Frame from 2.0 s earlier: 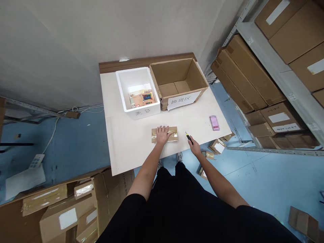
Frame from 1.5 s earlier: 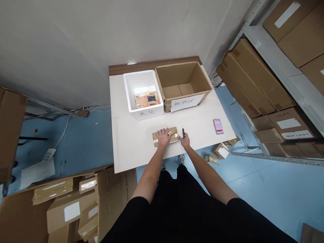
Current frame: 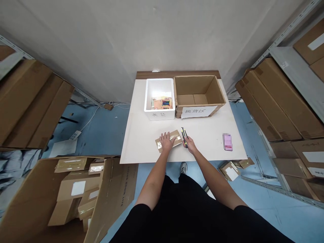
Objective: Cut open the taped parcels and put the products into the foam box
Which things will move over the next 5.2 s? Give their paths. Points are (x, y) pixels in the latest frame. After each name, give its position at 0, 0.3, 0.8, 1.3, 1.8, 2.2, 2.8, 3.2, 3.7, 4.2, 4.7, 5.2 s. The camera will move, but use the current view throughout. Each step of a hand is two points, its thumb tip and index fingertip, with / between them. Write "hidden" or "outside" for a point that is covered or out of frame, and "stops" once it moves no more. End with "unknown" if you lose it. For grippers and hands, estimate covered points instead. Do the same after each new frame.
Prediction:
small taped cardboard parcel: (169, 140) (169, 140) (169, 141) (168, 138) (162, 135) stops
black and yellow utility knife: (184, 138) (184, 138) (178, 128) (183, 138) (176, 126) (181, 138) (181, 139) (182, 138) (182, 142) (179, 140) (179, 142) (184, 144)
left hand: (175, 138)/(169, 132) (174, 138)/(169, 132) (166, 142)/(162, 136) (168, 144)/(171, 140) (169, 143)/(169, 136) (169, 145)/(168, 134) (169, 146)/(167, 133) (169, 146)/(167, 133) (170, 145)/(168, 134) (169, 138)/(168, 128) (168, 135)/(167, 129) (168, 134)/(167, 129)
right hand: (185, 136)/(184, 139) (183, 137)/(185, 141) (173, 132)/(178, 131) (176, 143)/(183, 141) (173, 130)/(177, 129) (180, 138)/(183, 142) (180, 139)/(184, 143) (181, 139)/(184, 143) (182, 141)/(186, 145) (181, 142)/(180, 143) (178, 145)/(180, 141) (183, 146)/(185, 144)

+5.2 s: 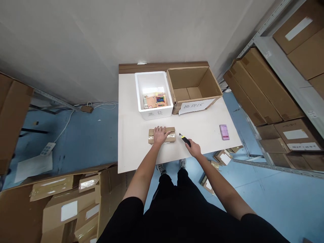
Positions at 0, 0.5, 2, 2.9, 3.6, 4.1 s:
small taped cardboard parcel: (162, 135) (163, 136) (169, 132) stops
black and yellow utility knife: (186, 140) (179, 132) (183, 129) (168, 129) (170, 131) (170, 131)
left hand: (169, 133)/(166, 127) (169, 136)/(162, 130) (169, 140)/(161, 134) (172, 142)/(162, 130) stops
right hand: (186, 143)/(187, 141) (172, 134)/(176, 133) (178, 131)/(180, 135) (167, 134)/(166, 126) (166, 133)/(165, 127) (170, 136)/(168, 130)

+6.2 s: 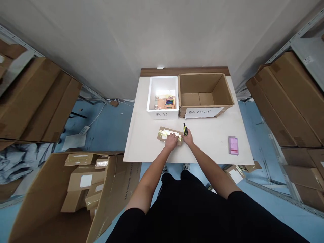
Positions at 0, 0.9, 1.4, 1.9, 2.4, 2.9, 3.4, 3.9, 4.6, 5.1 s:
black and yellow utility knife: hidden (188, 140) (192, 145) (186, 145) (190, 144) (186, 138) (186, 133) (181, 127) (186, 140) (188, 141)
left hand: (176, 143)/(178, 138) (175, 145)/(175, 134) (176, 140)/(176, 131) (176, 137)/(176, 129) (176, 136)/(176, 129) (175, 137)/(171, 130) (166, 147)/(175, 140) (175, 149)/(175, 138) (176, 148)/(176, 140) (176, 149)/(175, 141)

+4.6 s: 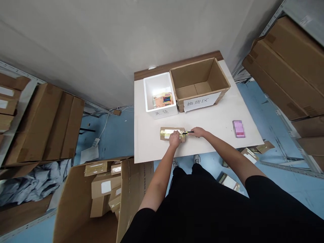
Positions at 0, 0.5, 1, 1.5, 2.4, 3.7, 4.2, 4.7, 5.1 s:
black and yellow utility knife: (189, 132) (191, 132) (191, 139) (189, 137) (189, 136) (189, 136) (193, 135) (196, 135) (206, 135)
left hand: (181, 142)/(180, 134) (182, 142)/(179, 135) (182, 141)/(180, 134) (180, 135)/(178, 126) (179, 131)/(177, 126) stops
right hand: (187, 135)/(193, 136) (188, 136)/(194, 134) (187, 140)/(194, 144) (191, 137)/(190, 140) (187, 137)/(190, 136) (188, 137)/(191, 136) (189, 137)/(192, 136) (196, 132)/(196, 135) (208, 132)/(208, 131)

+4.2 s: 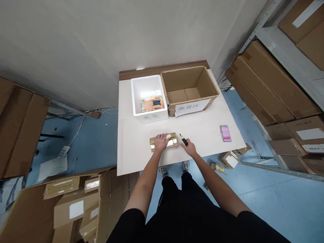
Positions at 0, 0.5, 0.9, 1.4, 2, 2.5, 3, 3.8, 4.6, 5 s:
small taped cardboard parcel: (164, 142) (163, 142) (163, 142) (161, 140) (161, 141) (161, 142) (164, 141) (146, 145) stops
black and yellow utility knife: (184, 140) (187, 141) (196, 140) stops
translucent white wrapping sheet: hidden hidden hidden hidden (158, 143) (158, 143) (159, 142) (140, 148) stops
left hand: (169, 137)/(168, 133) (170, 139)/(167, 133) (169, 139)/(167, 134) (164, 140)/(160, 134) (154, 145)/(153, 137) (163, 153)/(162, 154) (164, 157)/(162, 156) (144, 161)/(144, 160) stops
right hand: (180, 143)/(184, 142) (187, 137)/(187, 140) (198, 137)/(198, 136) (169, 138)/(175, 133) (164, 143)/(168, 133) (173, 142)/(175, 139) (165, 139)/(160, 132) (143, 152)/(139, 137) (140, 147)/(143, 141) (140, 147)/(144, 140)

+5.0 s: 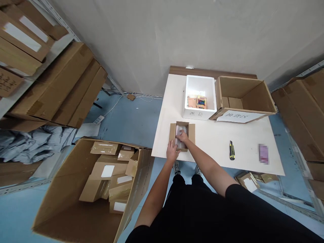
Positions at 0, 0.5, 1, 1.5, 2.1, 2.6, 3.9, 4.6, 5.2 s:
small taped cardboard parcel: (182, 136) (182, 136) (183, 136) (186, 136) (179, 133) (173, 132) stops
booklet with American flag cover: (182, 134) (182, 134) (183, 134) (184, 135) (184, 136) (201, 140) (210, 141) (211, 140) (232, 126)
translucent white wrapping sheet: (180, 136) (180, 136) (181, 137) (183, 137) (188, 136) (204, 140) (194, 137) hidden hidden
left hand: (179, 151)/(179, 148) (179, 150)/(178, 150) (179, 150)/(179, 149) (179, 150)/(179, 149) (176, 148)/(176, 148) (171, 147)/(170, 139) (188, 143)/(187, 143) (208, 142)/(207, 141) (225, 132)/(219, 118)
right hand: (176, 136)/(179, 131) (176, 138)/(179, 132) (177, 134)/(181, 132) (180, 134)/(184, 130) (190, 133)/(191, 133) (210, 140)/(210, 139) (224, 142)/(225, 141) (214, 148)/(214, 140) (250, 138)/(244, 124)

